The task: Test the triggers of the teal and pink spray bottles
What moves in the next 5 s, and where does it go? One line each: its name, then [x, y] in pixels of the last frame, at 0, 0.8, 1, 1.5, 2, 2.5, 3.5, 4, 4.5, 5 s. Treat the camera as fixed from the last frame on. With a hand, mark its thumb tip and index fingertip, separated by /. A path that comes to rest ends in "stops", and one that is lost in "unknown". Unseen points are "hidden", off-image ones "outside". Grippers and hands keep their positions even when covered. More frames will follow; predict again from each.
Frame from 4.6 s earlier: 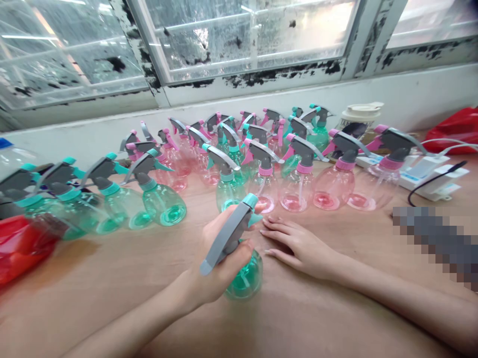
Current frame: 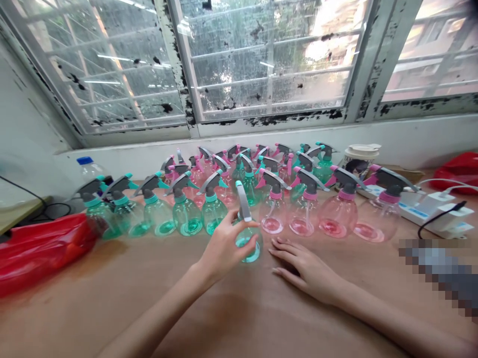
teal spray bottle: [247, 229] [250, 255] [251, 253] [253, 247] [256, 248] stops
left hand: [254, 235]/[260, 228] [267, 238]/[248, 203] [261, 225]/[264, 212] [263, 231]/[267, 229] [265, 238]/[279, 219] [268, 238]/[280, 222] [267, 241]/[280, 225] [267, 239]/[279, 222] [268, 238]/[271, 231] [265, 237]/[275, 227]

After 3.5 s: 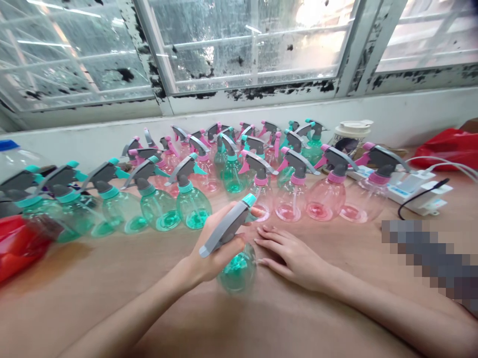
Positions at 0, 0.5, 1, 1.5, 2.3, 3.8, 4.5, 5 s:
left hand: [248, 240]/[263, 221] [247, 238]/[262, 216] [249, 237]/[252, 227] [246, 235]/[258, 222] [249, 236]/[263, 219] [247, 236]/[261, 223] [249, 231]/[256, 219] [250, 244]/[248, 207]

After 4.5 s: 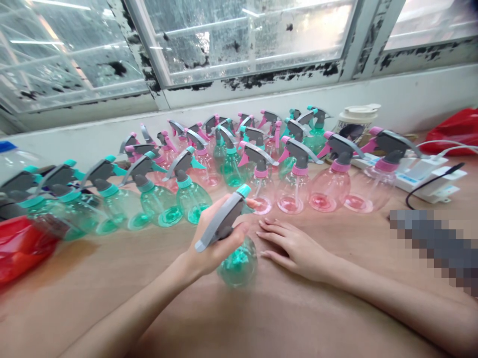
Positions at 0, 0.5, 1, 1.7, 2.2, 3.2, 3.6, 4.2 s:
teal spray bottle: [234, 245] [235, 246] [229, 219] [226, 190] [224, 189] [223, 184] stops
pink spray bottle: [260, 182] [260, 182] [260, 182] [260, 182] [258, 183] [246, 254] [236, 258] [241, 248]
left hand: [248, 225]/[255, 212] [250, 237]/[247, 201] [235, 212]/[226, 211] [234, 183]/[221, 192] [231, 187]/[220, 180] [275, 245]/[256, 189] [246, 231]/[252, 194] [251, 236]/[267, 219]
right hand: [265, 255]/[256, 235] [264, 255]/[255, 234] [263, 254]/[256, 235] [273, 196]/[279, 182] [251, 186]/[268, 167] [248, 292]/[254, 240] [271, 274]/[264, 241] [273, 262]/[266, 232]

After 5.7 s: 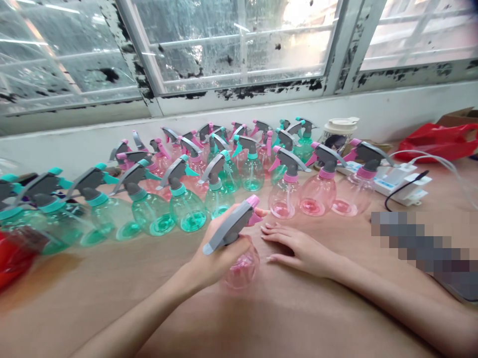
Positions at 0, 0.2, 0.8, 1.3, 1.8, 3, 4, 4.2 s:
left hand: [250, 238]/[263, 210] [248, 239]/[258, 221] [246, 236]/[261, 218] [249, 236]/[262, 211] [246, 237]/[255, 229] [249, 232]/[259, 206] stops

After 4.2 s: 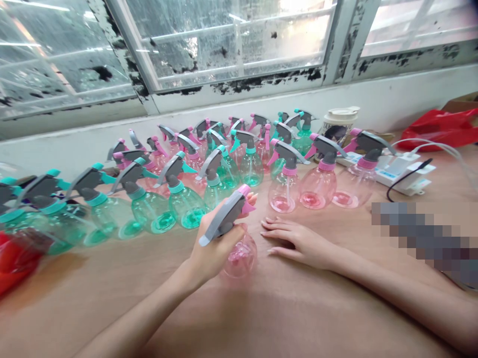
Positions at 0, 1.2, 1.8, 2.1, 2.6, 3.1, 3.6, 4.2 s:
pink spray bottle: [237, 240] [236, 241] [236, 241] [234, 243] [240, 224] [254, 191] [251, 185] [251, 186]
left hand: [246, 225]/[255, 201] [243, 225]/[246, 221] [246, 222]/[239, 224] [245, 227]/[238, 222] [247, 219]/[234, 215] [261, 181]/[249, 184] [260, 177]/[250, 178] [245, 243]/[234, 211]
right hand: [272, 254]/[260, 235] [271, 254]/[259, 235] [271, 254]/[259, 235] [270, 252]/[259, 235] [270, 248]/[262, 235] [295, 202]/[291, 199] [294, 180]/[302, 167] [276, 189]/[287, 178]

